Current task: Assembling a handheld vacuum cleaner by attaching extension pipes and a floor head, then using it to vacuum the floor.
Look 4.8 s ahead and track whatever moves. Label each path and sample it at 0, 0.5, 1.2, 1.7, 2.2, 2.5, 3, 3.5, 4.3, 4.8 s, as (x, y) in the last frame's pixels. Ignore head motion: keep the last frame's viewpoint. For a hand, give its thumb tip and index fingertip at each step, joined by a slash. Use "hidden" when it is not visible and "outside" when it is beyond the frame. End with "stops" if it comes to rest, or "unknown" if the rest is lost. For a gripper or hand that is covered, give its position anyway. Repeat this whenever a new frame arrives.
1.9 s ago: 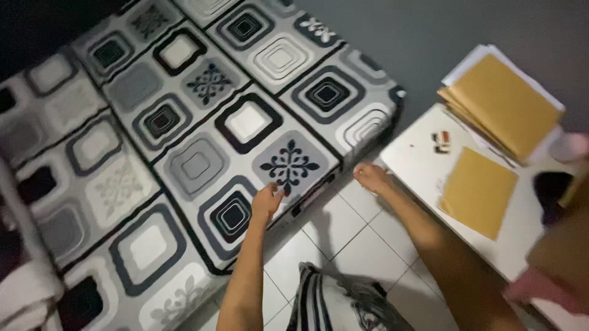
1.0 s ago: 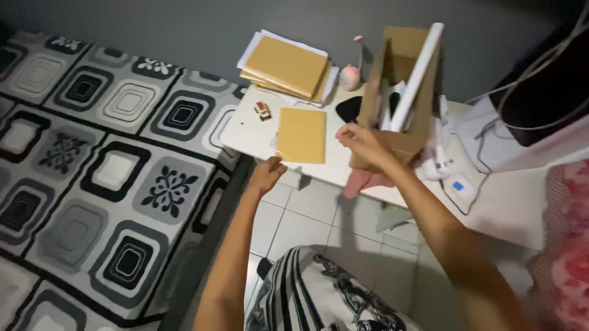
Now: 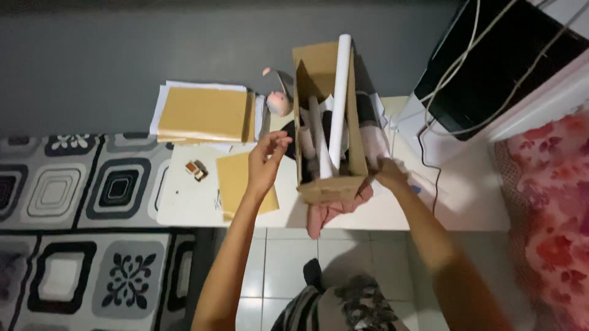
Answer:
white handheld vacuum cleaner: (373, 138) (377, 131) (313, 84) (179, 139) (146, 173) (166, 160) (158, 153) (186, 132) (200, 122) (203, 129)
wide white floor head: (319, 138) (319, 138) (319, 138) (319, 138) (319, 138) (319, 138) (319, 138) (319, 138) (319, 138) (288, 152)
black charging cable: (436, 188) (436, 188) (357, 210) (306, 229) (265, 213) (242, 205) (361, 145) (343, 150) stops
left hand: (284, 142)/(284, 135) (293, 135)/(294, 129) (314, 151)/(309, 134) (227, 154)/(223, 146) (194, 173)/(194, 171) (199, 161)/(203, 156) (189, 160)/(192, 156) (210, 151)/(214, 146) (222, 143)/(226, 141) (223, 152)/(229, 151)
right hand: (369, 168)/(375, 163) (375, 154)/(381, 160) (354, 114)/(344, 135) (255, 167)/(243, 166) (235, 203)/(241, 212) (245, 205)/(252, 214) (333, 166)/(340, 156) (292, 123)/(293, 114) (291, 143)/(290, 139) (281, 149)/(284, 140)

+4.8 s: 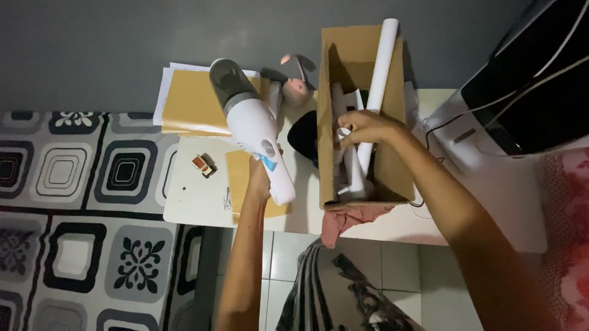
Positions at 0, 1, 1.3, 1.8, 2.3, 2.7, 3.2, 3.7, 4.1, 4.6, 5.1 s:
white handheld vacuum cleaner: (249, 121) (253, 132) (249, 145) (224, 171) (229, 143) (234, 127) (242, 123) (236, 124) (242, 132) (226, 162) (216, 241)
white extension pipe with small nozzle: (376, 97) (376, 97) (376, 97) (376, 97) (376, 97) (376, 97) (376, 97) (376, 97) (314, 58) (381, 82) (398, 185)
wide white floor head: (348, 152) (369, 120) (372, 105) (359, 95) (338, 88) (315, 117) stops
left hand: (271, 148)/(277, 146) (274, 157)/(278, 152) (271, 168)/(274, 163) (249, 190)/(251, 188) (251, 166)/(253, 164) (251, 150)/(255, 151) (256, 149)/(259, 149) (259, 152)/(262, 151) (258, 156)/(261, 153) (245, 187)/(247, 180) (249, 260)/(249, 244)
right hand: (340, 147)/(342, 134) (385, 96)/(388, 80) (388, 61)/(393, 41) (366, 61)/(364, 44) (344, 70)/(347, 54) (314, 92)/(314, 82) (331, 143)/(329, 142) (340, 160)/(337, 156) (354, 133)/(351, 131) (388, 81)/(393, 68) (336, 105)/(349, 89)

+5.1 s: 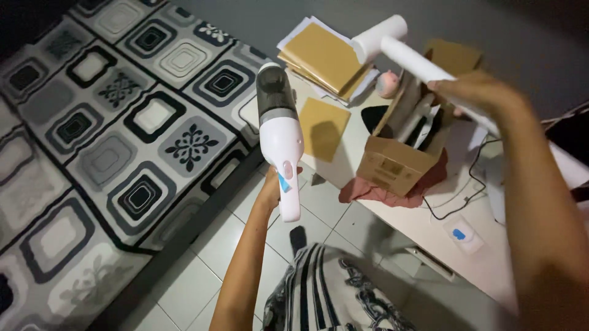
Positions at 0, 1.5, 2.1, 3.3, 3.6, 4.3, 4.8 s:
white handheld vacuum cleaner: (280, 136) (59, 150) (46, 127) (15, 123) (56, 105) (86, 118) (82, 128)
white extension pipe with small nozzle: (460, 95) (84, 177) (62, 177) (55, 152) outside outside outside
left hand: (292, 162)/(295, 159) (94, 174)/(98, 167) (27, 168)/(41, 172) (34, 145)/(36, 147) outside outside outside
right hand: (431, 90)/(445, 93) (88, 151)/(100, 168) (85, 160)/(88, 152) (48, 156)/(52, 142) (104, 125)/(99, 113) (136, 124)/(126, 116) (129, 128)/(126, 125)

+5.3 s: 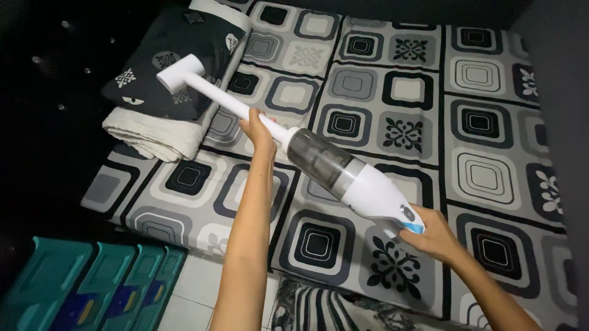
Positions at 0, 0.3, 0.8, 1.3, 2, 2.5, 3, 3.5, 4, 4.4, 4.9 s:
white handheld vacuum cleaner: (363, 187) (364, 191) (370, 191) (367, 188) (329, 172) (294, 155) (311, 166) (293, 169) (276, 168) (265, 167) (275, 164)
white extension pipe with small nozzle: (233, 105) (229, 88) (226, 85) (218, 86) (230, 88) (225, 75) (250, 95) (229, 114) (206, 111) (192, 118) (205, 143)
left hand: (257, 109)/(254, 113) (262, 103)/(259, 106) (231, 82)/(242, 84) (230, 78)/(235, 87) (243, 128)/(262, 122) (315, 184)/(312, 175) (333, 195)/(331, 186) (320, 198)/(317, 190) (302, 192)/(301, 187) (292, 191)/(289, 184) (290, 207)/(283, 202)
right hand: (402, 233)/(394, 212) (400, 242)/(398, 235) (401, 240)/(398, 230) (403, 234)/(404, 212) (360, 220)/(361, 217) (314, 194)/(317, 191) (339, 196)/(330, 200) (321, 190)/(317, 203) (297, 183)/(294, 194) (283, 177)/(284, 192) (300, 183)/(303, 180)

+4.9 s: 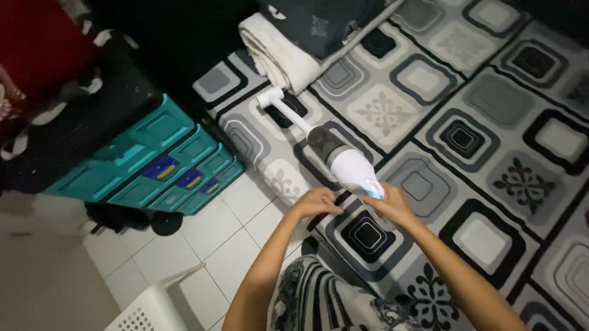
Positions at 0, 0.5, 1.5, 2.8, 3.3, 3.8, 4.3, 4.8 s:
white handheld vacuum cleaner: (348, 165) (340, 161) (328, 141) (321, 99) (318, 91) (314, 101) (303, 104) (308, 114)
white extension pipe with small nozzle: (288, 112) (287, 119) (275, 99) (277, 55) (281, 48) (270, 59) (264, 58) (262, 71)
left hand: (340, 212)/(334, 201) (281, 180)/(278, 177) (273, 171)/(269, 167) (270, 161)/(268, 158) (270, 164)/(268, 160) (277, 168)/(275, 164) (285, 184)/(283, 182) (292, 183)/(289, 181)
right hand: (365, 198)/(369, 195) (356, 188)/(358, 185) (342, 167)/(347, 166) (329, 121)/(335, 125) (327, 116)/(332, 116) (328, 125)/(330, 122) (316, 131)/(321, 123) (324, 142)/(330, 131)

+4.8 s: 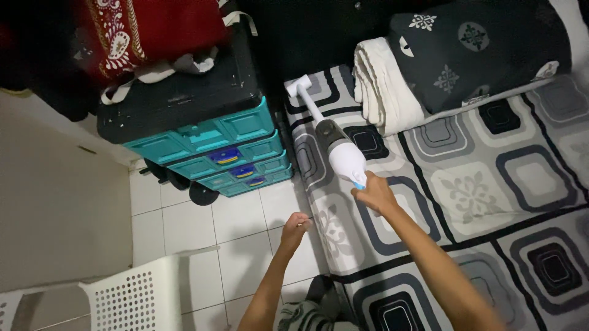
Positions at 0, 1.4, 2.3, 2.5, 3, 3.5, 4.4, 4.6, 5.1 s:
white handheld vacuum cleaner: (344, 156) (364, 160) (323, 133) (343, 144) (454, 185) (492, 232) (465, 234) (457, 233) (458, 231)
white extension pipe with small nozzle: (309, 102) (326, 106) (273, 72) (292, 75) (447, 117) (512, 187) (484, 168) (474, 167) (467, 165)
left hand: (310, 220)/(308, 216) (316, 208)/(314, 204) (308, 210)/(306, 205) (306, 209)/(306, 202) (309, 209)/(309, 204) (312, 212)/(315, 206) (345, 201)/(349, 195) (351, 195)/(354, 190) (368, 192)/(371, 187)
right hand: (353, 190)/(363, 179) (372, 189)/(376, 185) (335, 165)/(337, 170) (352, 177)/(353, 182) (443, 213)/(441, 217) (472, 241)/(470, 251) (448, 243)/(443, 262) (442, 244)/(436, 263) (441, 243)/(438, 260)

